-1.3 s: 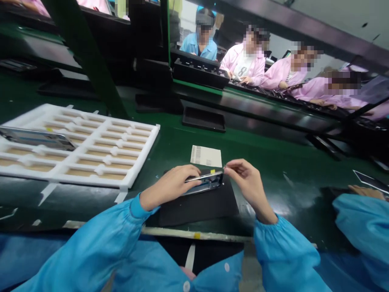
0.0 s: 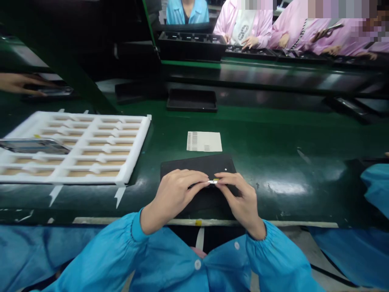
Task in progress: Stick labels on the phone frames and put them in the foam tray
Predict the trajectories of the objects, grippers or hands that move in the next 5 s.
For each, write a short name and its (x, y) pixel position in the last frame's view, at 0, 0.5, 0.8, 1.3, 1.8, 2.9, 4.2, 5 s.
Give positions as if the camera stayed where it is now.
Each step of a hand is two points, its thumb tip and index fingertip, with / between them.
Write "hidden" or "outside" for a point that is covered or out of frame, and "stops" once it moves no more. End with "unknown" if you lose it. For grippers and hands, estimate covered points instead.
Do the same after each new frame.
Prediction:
phone frame with yellow tab: (210, 182) (208, 184) (205, 180) (183, 172) (182, 174) (183, 186) (179, 186) (180, 187)
white label sheet: (204, 142) (204, 142) (204, 142) (201, 144) (195, 140) (201, 139) stops
left hand: (207, 182)/(208, 182) (207, 184)/(210, 180) (198, 181)/(208, 179) (189, 162)/(194, 159) (189, 163)/(194, 160) (184, 184)/(188, 181) (181, 184)/(187, 184) (181, 184)/(187, 185)
right hand: (220, 183)/(218, 185) (223, 187)/(211, 182) (221, 183)/(213, 179) (189, 131)/(187, 134) (184, 127)/(185, 130) (196, 182)/(194, 181) (193, 187)/(188, 186) (195, 192)/(185, 179)

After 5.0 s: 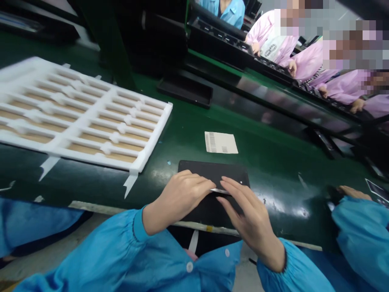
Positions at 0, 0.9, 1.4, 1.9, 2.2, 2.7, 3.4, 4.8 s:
phone frame with yellow tab: (216, 191) (107, 141) (44, 95) (42, 92) (49, 89) stops
phone frame with yellow tab: hidden (288, 170) (288, 170) (288, 170) (285, 170) (277, 181) (255, 177) (222, 174)
black plastic tray: hidden (292, 177) (292, 177) (292, 177) (292, 177) (292, 177) (300, 179) (223, 95)
left hand: (213, 188)/(213, 189) (93, 138)/(103, 136) (44, 87)/(33, 85) (30, 85)/(38, 72) (170, 147)/(178, 138) (258, 191)/(252, 170) (245, 172)/(225, 152) (225, 156)/(224, 147)
right hand: (224, 199)/(220, 184) (244, 200)/(241, 197) (244, 200)/(239, 195) unknown

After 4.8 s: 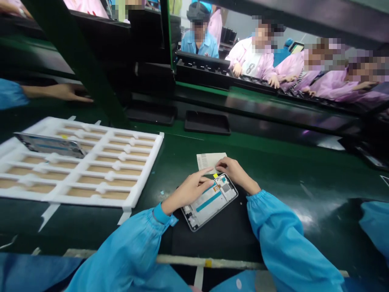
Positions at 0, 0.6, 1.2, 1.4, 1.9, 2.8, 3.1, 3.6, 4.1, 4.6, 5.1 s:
phone frame with yellow tab: (210, 202) (206, 199) (208, 198) (208, 200) (229, 215) (243, 213) (243, 216) (225, 210) (199, 192) (196, 193) (197, 196)
left hand: (214, 180)/(214, 169) (211, 181)/(213, 182) (211, 180)/(213, 181) (212, 181)/(213, 181) (228, 209)/(228, 204) (233, 210)/(230, 208) (234, 214)/(231, 209) (218, 199)/(225, 196) (205, 181)/(209, 179) stops
right hand: (217, 167)/(216, 169) (218, 168)/(217, 168) (219, 168)/(222, 169) (221, 169)/(224, 171) (248, 195)/(246, 193) (248, 209)/(242, 211) (251, 214)/(237, 212) (245, 192)/(240, 189) (203, 153)/(200, 155) (203, 152)/(201, 155) (221, 153)/(224, 153)

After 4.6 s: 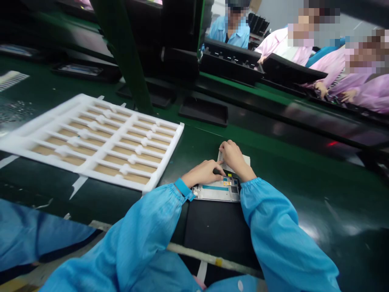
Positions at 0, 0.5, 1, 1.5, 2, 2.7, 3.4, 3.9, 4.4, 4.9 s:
phone frame with yellow tab: (216, 190) (218, 191) (240, 214) (237, 216) (235, 219) (236, 217) (236, 218) (235, 220) (240, 219) (125, 159)
left hand: (222, 179)/(226, 178) (225, 181)/(230, 180) (231, 211)/(232, 206) (229, 216)/(232, 212) (229, 219)/(231, 215) (228, 216)/(232, 213) (228, 218)/(233, 216) (228, 220)/(233, 218) (228, 218)/(235, 214) (109, 154)/(115, 149)
right hand: (222, 149)/(220, 151) (247, 153)/(250, 153) (260, 222)/(259, 221) (245, 217)/(242, 216) (246, 226)/(240, 216) (245, 221)/(239, 221) (246, 225)/(238, 220) (245, 230)/(242, 222) (250, 227)/(254, 213) (277, 223)/(273, 216)

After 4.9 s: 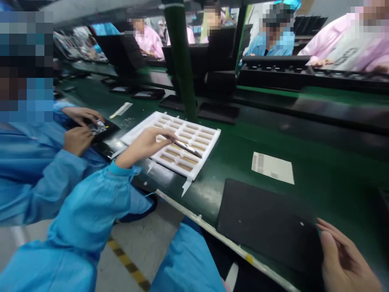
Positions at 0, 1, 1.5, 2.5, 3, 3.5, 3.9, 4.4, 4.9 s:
phone frame with yellow tab: (182, 146) (164, 125) stops
phone frame with yellow tab: hidden hidden outside (274, 182) (262, 187) (262, 191) (262, 194) (260, 195) (260, 197)
white label sheet: (273, 168) (273, 168) (273, 168) (273, 168) (273, 168) (267, 163) (269, 168) stops
black plastic tray: outside outside outside outside (258, 113) stops
left hand: (175, 141)/(177, 140) (180, 122)/(180, 118) (298, 226)/(308, 232) (272, 179)/(272, 182) (267, 187)/(267, 185) (267, 189)/(264, 188) (267, 191)/(263, 189) (266, 194)/(263, 191) (267, 195)/(263, 193)

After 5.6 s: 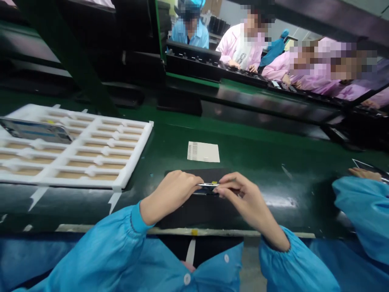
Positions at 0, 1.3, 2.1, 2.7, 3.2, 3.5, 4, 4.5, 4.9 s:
phone frame with yellow tab: (205, 187) (214, 189) (212, 191) (210, 193) (210, 192) (195, 183) (190, 181) (191, 185) (197, 188)
left hand: (199, 184)/(203, 185) (211, 188)/(211, 187) (206, 191)/(208, 189) (210, 191)/(210, 192) (201, 195)/(210, 191) (200, 172)/(206, 171) (193, 169)/(198, 166) (193, 172)/(198, 169) (194, 181)/(201, 179)
right hand: (218, 187)/(220, 182) (226, 191)/(218, 190) (222, 193)/(216, 190) (222, 198)/(215, 192) (223, 197)/(214, 191) (213, 153)/(212, 152) (191, 145)/(189, 147) (196, 133)/(197, 136) (208, 167)/(211, 166)

